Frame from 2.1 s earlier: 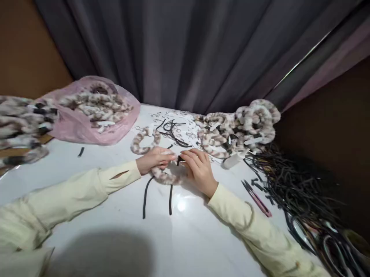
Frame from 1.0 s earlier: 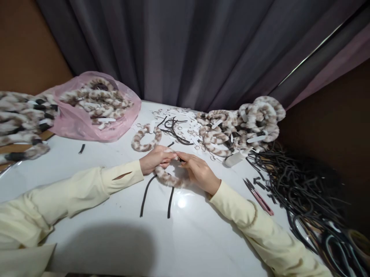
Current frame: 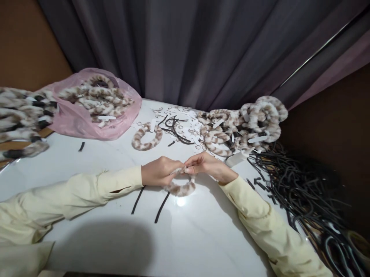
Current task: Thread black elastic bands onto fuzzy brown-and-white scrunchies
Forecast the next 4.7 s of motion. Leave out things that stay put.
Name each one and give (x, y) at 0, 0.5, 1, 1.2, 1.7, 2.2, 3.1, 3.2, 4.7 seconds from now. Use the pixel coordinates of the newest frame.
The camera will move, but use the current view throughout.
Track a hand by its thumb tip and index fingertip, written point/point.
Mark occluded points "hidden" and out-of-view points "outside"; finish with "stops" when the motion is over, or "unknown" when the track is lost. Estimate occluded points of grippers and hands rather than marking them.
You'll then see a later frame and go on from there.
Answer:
fuzzy brown-and-white scrunchie: (181, 183) (180, 184) (165, 174) (165, 177) (163, 183) (164, 185) (197, 144) (197, 147) (190, 153)
black elastic cord: (149, 185) (151, 186) (152, 176) (152, 175) (158, 177) (159, 178) (174, 163) (174, 163) (186, 166)
small translucent glue bottle: (235, 159) (235, 159) (235, 159) (235, 159) (235, 159) (235, 159) (235, 159) (235, 159) (228, 174)
left hand: (178, 171)/(183, 175) (177, 178)/(182, 177) (188, 163)/(185, 164) (189, 168)/(187, 166) (187, 170)/(187, 167) (188, 170)/(178, 172) (206, 148)/(197, 157) (201, 151)/(196, 162) (193, 162)/(189, 168)
right hand: (185, 171)/(182, 169) (182, 175)/(185, 173) (191, 168)/(183, 167) (190, 167)/(182, 168) (185, 167)/(179, 164) (188, 170)/(182, 172) (182, 160)/(187, 176) (183, 159)/(188, 171) (218, 172)/(221, 174)

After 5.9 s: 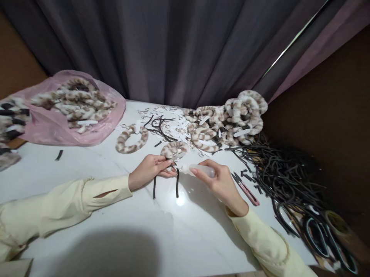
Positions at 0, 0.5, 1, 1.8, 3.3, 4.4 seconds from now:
small translucent glue bottle: (202, 171) (200, 171) (200, 172) (203, 171) (201, 171) (233, 152)
right hand: (192, 167)/(197, 172) (191, 167)/(195, 171) (192, 167)/(195, 172) (195, 165)/(198, 171) (193, 166)/(196, 171) (230, 156)/(236, 156)

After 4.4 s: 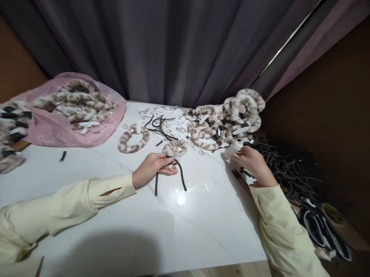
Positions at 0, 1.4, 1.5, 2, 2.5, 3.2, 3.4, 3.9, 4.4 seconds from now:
pink-handled thread snips: (242, 180) (187, 165) (187, 166) (187, 165) (187, 165) (186, 166) (185, 166) stops
left hand: (177, 158)/(175, 163) (172, 156)/(176, 159) (172, 155)/(176, 159) (172, 156)/(176, 159) (173, 156)/(176, 160) (174, 156)/(176, 162) (175, 155)/(177, 162) (175, 155)/(178, 161) (174, 152)/(177, 158)
right hand: (230, 154)/(236, 154) (184, 167)/(190, 172) (184, 167)/(189, 171) (183, 168)/(188, 171) (184, 167)/(187, 171) (182, 168)/(187, 173) (180, 168)/(185, 174) (181, 170)/(187, 177) (178, 166)/(182, 174)

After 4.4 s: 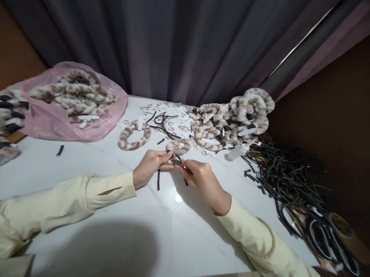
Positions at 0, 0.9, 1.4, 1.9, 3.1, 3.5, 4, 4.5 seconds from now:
left hand: (176, 151)/(179, 158) (177, 149)/(178, 157) (177, 150)/(180, 157) (176, 150)/(180, 157) (175, 149)/(178, 150) (174, 147)/(180, 152) stops

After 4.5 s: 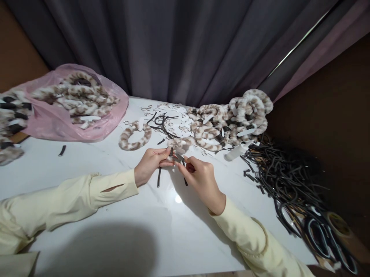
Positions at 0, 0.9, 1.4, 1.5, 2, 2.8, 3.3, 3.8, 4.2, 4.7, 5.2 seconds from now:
fuzzy brown-and-white scrunchie: (179, 145) (179, 146) (180, 147) (178, 146) (177, 147) (180, 151) (179, 158) (178, 170) (177, 185) (176, 177) (170, 185)
black elastic cord: (175, 154) (175, 154) (175, 154) (174, 154) (177, 169) stops
pink-handled thread snips: (185, 162) (184, 162) (186, 160) (190, 160) (202, 163) (212, 173) stops
left hand: (175, 148)/(179, 153) (175, 148)/(180, 153) (173, 146)/(178, 152) (173, 146)/(177, 151) (166, 154)/(176, 147) (164, 165)/(180, 160) (161, 165)/(175, 167) (168, 166)/(170, 171) (166, 170)/(164, 180) (168, 170)/(163, 181) (167, 173)/(166, 186)
right hand: (179, 163)/(186, 171) (178, 162)/(184, 169) (179, 161)/(187, 167) (184, 160)/(194, 167) (196, 164)/(205, 165) (181, 172)/(173, 164) (180, 177)/(173, 169) (180, 188)/(179, 168) (180, 198)/(177, 171) (185, 184)/(182, 166) (188, 184)/(184, 172)

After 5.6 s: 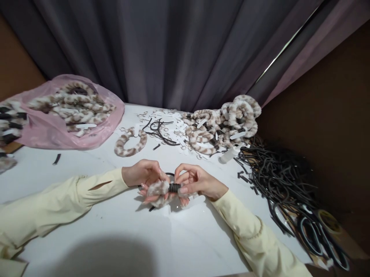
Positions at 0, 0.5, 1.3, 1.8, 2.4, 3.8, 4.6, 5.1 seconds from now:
fuzzy brown-and-white scrunchie: (166, 193) (168, 190) (170, 183) (173, 182) (169, 182) (183, 181) (191, 160) (186, 163)
left hand: (161, 173)/(164, 194) (153, 181)/(164, 196) (155, 184)/(165, 194) (168, 181)/(168, 189) (170, 185)/(165, 191) (186, 159)/(187, 170) (181, 152)/(183, 159) (179, 150)/(187, 155)
right hand: (183, 192)/(178, 179) (186, 186)/(182, 175) (186, 174)/(184, 166) (168, 189)/(171, 172) (174, 181)/(171, 190) (204, 158)/(203, 154) (216, 157)/(209, 156) (206, 164)/(208, 163)

